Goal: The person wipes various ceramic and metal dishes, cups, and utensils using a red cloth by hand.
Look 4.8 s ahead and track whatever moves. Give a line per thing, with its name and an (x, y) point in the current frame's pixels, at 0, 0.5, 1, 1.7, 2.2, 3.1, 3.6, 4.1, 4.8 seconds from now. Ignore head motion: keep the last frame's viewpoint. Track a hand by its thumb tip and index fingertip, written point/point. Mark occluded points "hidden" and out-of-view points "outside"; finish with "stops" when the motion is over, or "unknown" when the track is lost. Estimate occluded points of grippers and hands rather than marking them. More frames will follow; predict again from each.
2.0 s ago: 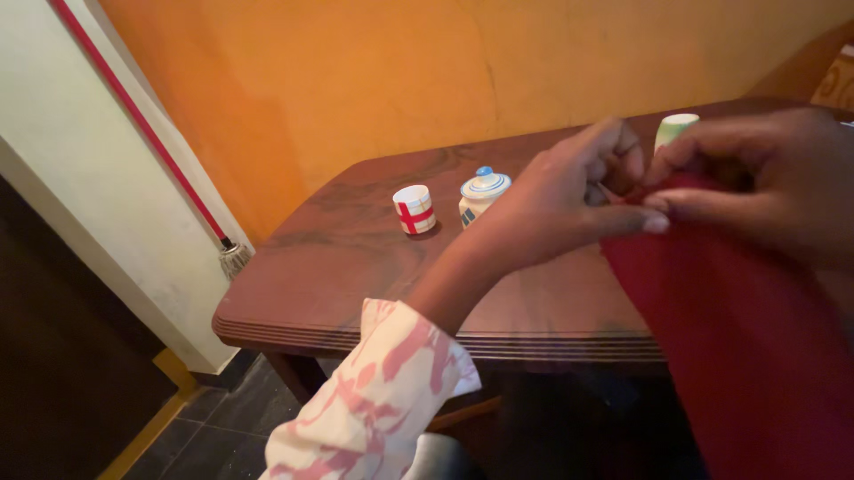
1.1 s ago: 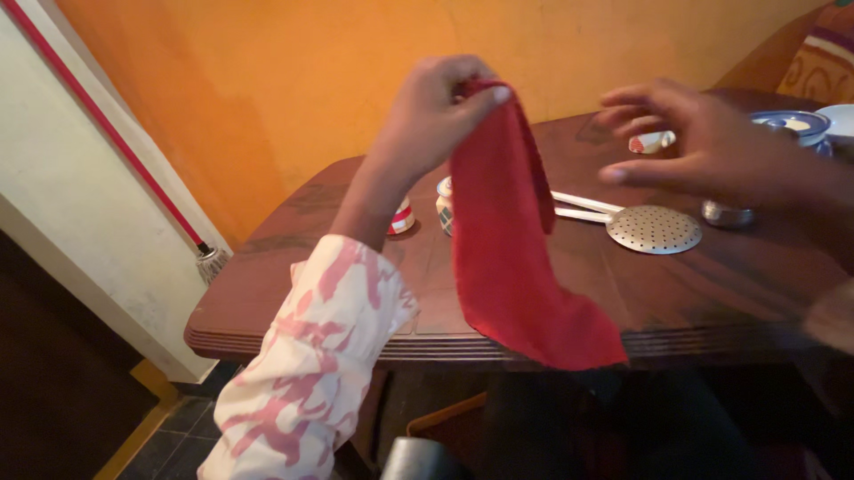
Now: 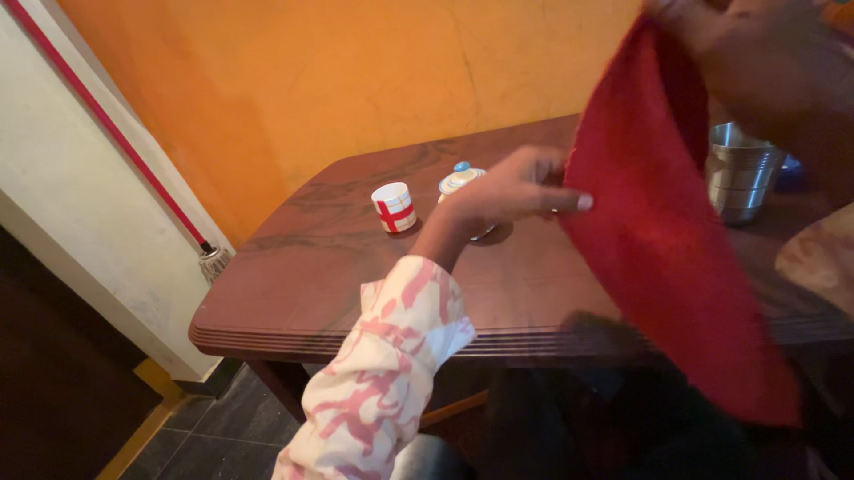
red cloth: (660, 227) (639, 220) (597, 199) (604, 181) (604, 192) (601, 199) (585, 248) (567, 228) (579, 234)
left hand: (589, 204)/(592, 193) (489, 208)/(493, 199) (460, 171)/(446, 172) (459, 151)/(443, 144) (464, 162)/(446, 155) (473, 167)/(456, 160) (501, 171)/(492, 165) (555, 174)/(555, 172) (561, 176)/(564, 166)
right hand: (678, 11)/(665, 31) (752, 72)/(746, 45) (751, 67)/(762, 56) (759, 63)/(783, 39) (760, 66)/(784, 38) (738, 84)/(764, 60) (679, 135)/(677, 131) (571, 176)/(568, 173) (573, 201)/(562, 179)

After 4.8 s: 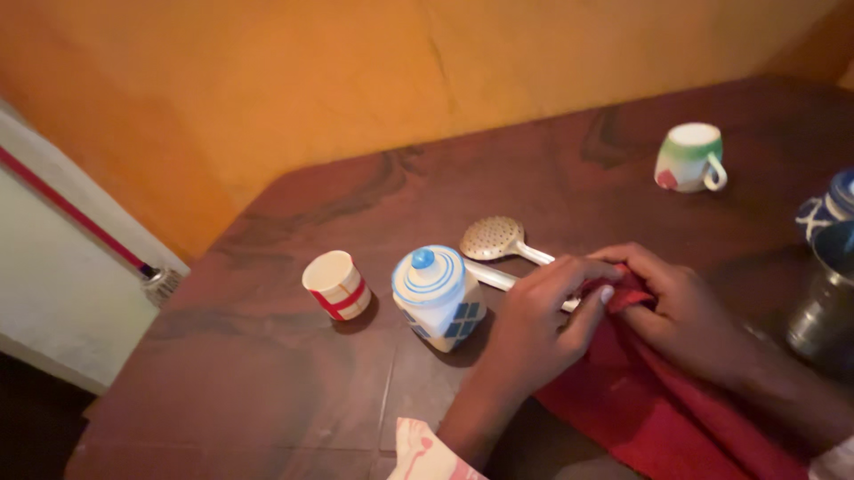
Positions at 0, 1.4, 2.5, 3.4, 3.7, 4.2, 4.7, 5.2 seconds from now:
red cloth: (647, 407) (564, 376) (531, 389) (545, 390) (573, 403) (706, 425) outside hidden
small white lid with blue stripes and knob: (426, 269) (449, 260) (464, 265) (470, 265) (494, 274) (606, 257) outside hidden
left hand: (607, 294)/(612, 272) (462, 254)/(441, 245) (474, 258)/(465, 246) (483, 259)/(474, 241) (512, 264)/(510, 248) (647, 247)/(637, 221) outside unknown
right hand: (619, 305)/(596, 260) (527, 286)/(510, 257) (479, 305)/(488, 253) (492, 306)/(498, 248) (518, 318)/(524, 237) (627, 313)/(649, 221) outside unknown

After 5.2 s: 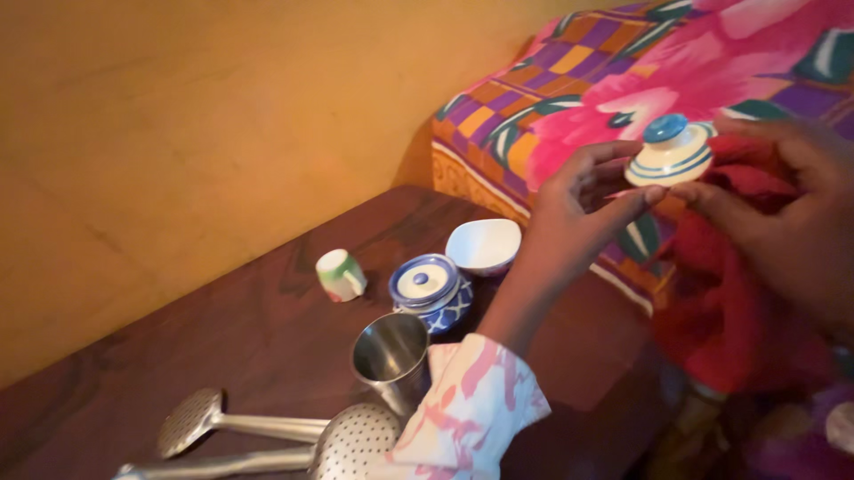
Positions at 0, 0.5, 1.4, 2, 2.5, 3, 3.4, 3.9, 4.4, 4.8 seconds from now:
red cloth: (727, 287) (758, 248) (769, 244) (583, 396) outside outside outside outside outside outside
small white lid with blue stripes and knob: (670, 153) (727, 120) (774, 123) stops
left hand: (656, 190)/(639, 144) (708, 149)/(700, 121) (735, 164)/(728, 139) (560, 306)/(543, 300) outside/(297, 467) outside outside outside outside outside
right hand: (687, 190)/(719, 133) (728, 143)/(766, 114) (818, 115)/(836, 129) (566, 239)/(556, 229) (287, 446)/(274, 413) outside outside outside outside outside

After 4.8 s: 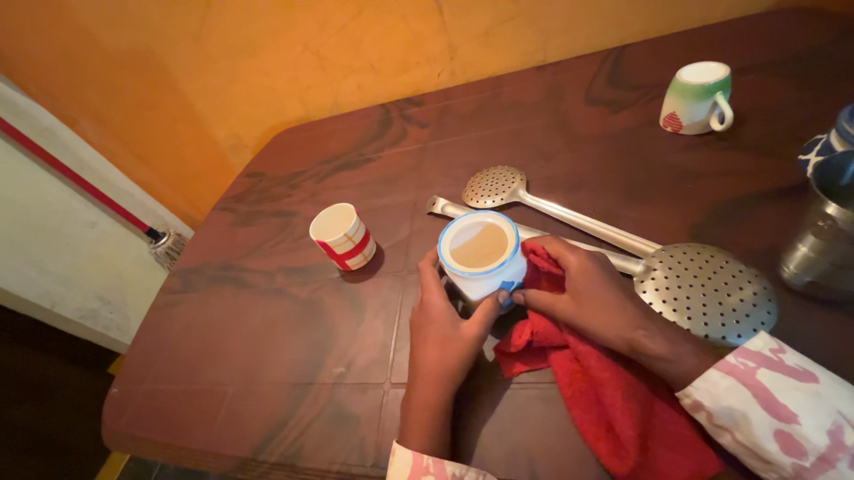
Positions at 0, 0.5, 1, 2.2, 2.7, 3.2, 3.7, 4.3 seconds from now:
red cloth: (600, 387) (634, 396) (837, 423) hidden hidden hidden hidden hidden
white ceramic jar with blue diamonds: (483, 260) (504, 242) (656, 199) hidden hidden hidden hidden hidden
left hand: (502, 295)/(446, 247) (523, 282)/(455, 216) (709, 269)/(595, 160) unknown
right hand: (517, 298)/(515, 251) (547, 285)/(558, 225) (736, 269)/(760, 181) unknown

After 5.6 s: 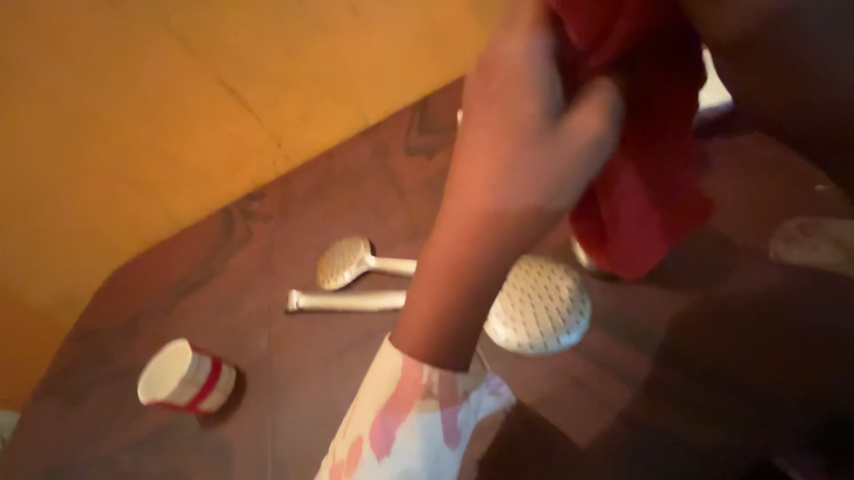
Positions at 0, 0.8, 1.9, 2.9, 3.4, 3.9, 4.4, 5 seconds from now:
red cloth: (640, 133) outside (785, 348) (793, 243) (784, 172) (727, 134) (814, 35) outside
flat white lid with dark blue rim: (604, 93) (604, 93) (604, 93) (604, 93) (604, 93) (599, 104) outside outside
left hand: (613, 67)/outside (590, 307)/(575, 263) (609, 291)/(574, 235) (540, 238)/(520, 234) (590, 93)/(592, 85) (604, 101)/(606, 90) outside outside
right hand: (651, 16)/(641, 6) outside (676, 253)/(689, 226) (733, 113)/(730, 105) (676, 84)/(662, 63) (639, 87)/(628, 71) outside outside

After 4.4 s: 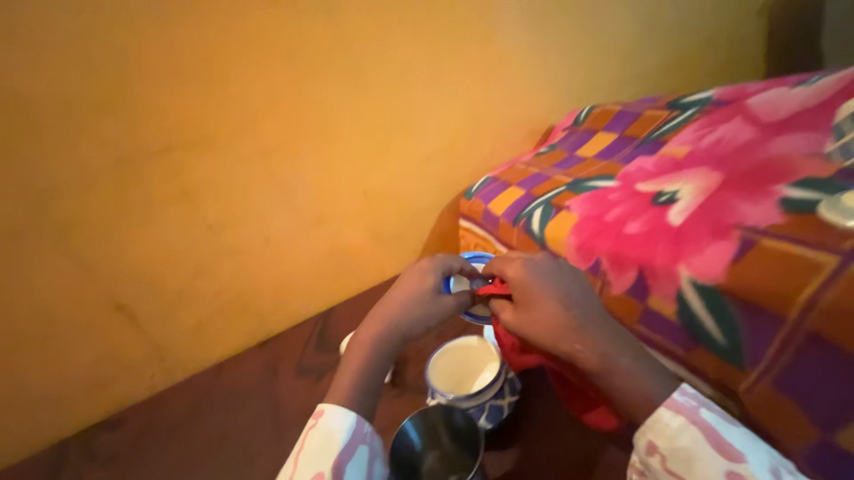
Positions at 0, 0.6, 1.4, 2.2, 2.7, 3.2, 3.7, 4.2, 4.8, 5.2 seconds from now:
red cloth: (560, 373) outside outside (622, 206) (511, 308) (520, 410) (520, 415) (520, 416) (521, 405) (568, 270)
flat white lid with dark blue rim: (475, 285) (703, 155) (737, 175) hidden hidden hidden hidden hidden hidden (727, 160)
round blue pot with white lattice pattern: (474, 384) (474, 384) (474, 384) (474, 384) (474, 384) (474, 384) (478, 399) (463, 384) (457, 352) (503, 240)
left hand: (473, 299)/(479, 277) (720, 156)/(690, 124) (731, 166)/(705, 148) (592, 134)/(587, 101) (407, 264)/(419, 240) (415, 379)/(412, 340) (452, 426)/(439, 357) (453, 422)/(432, 347) (449, 395)/(438, 319) (509, 261)/(490, 213)
right hand: (493, 300)/(488, 280) (732, 166)/(716, 146) (757, 168)/(757, 157) (577, 95)/(573, 103) (439, 262)/(460, 253) (473, 400)/(470, 359) (485, 414)/(481, 363) (475, 402)/(478, 370) (466, 364)/(473, 331) (538, 233)/(530, 202)

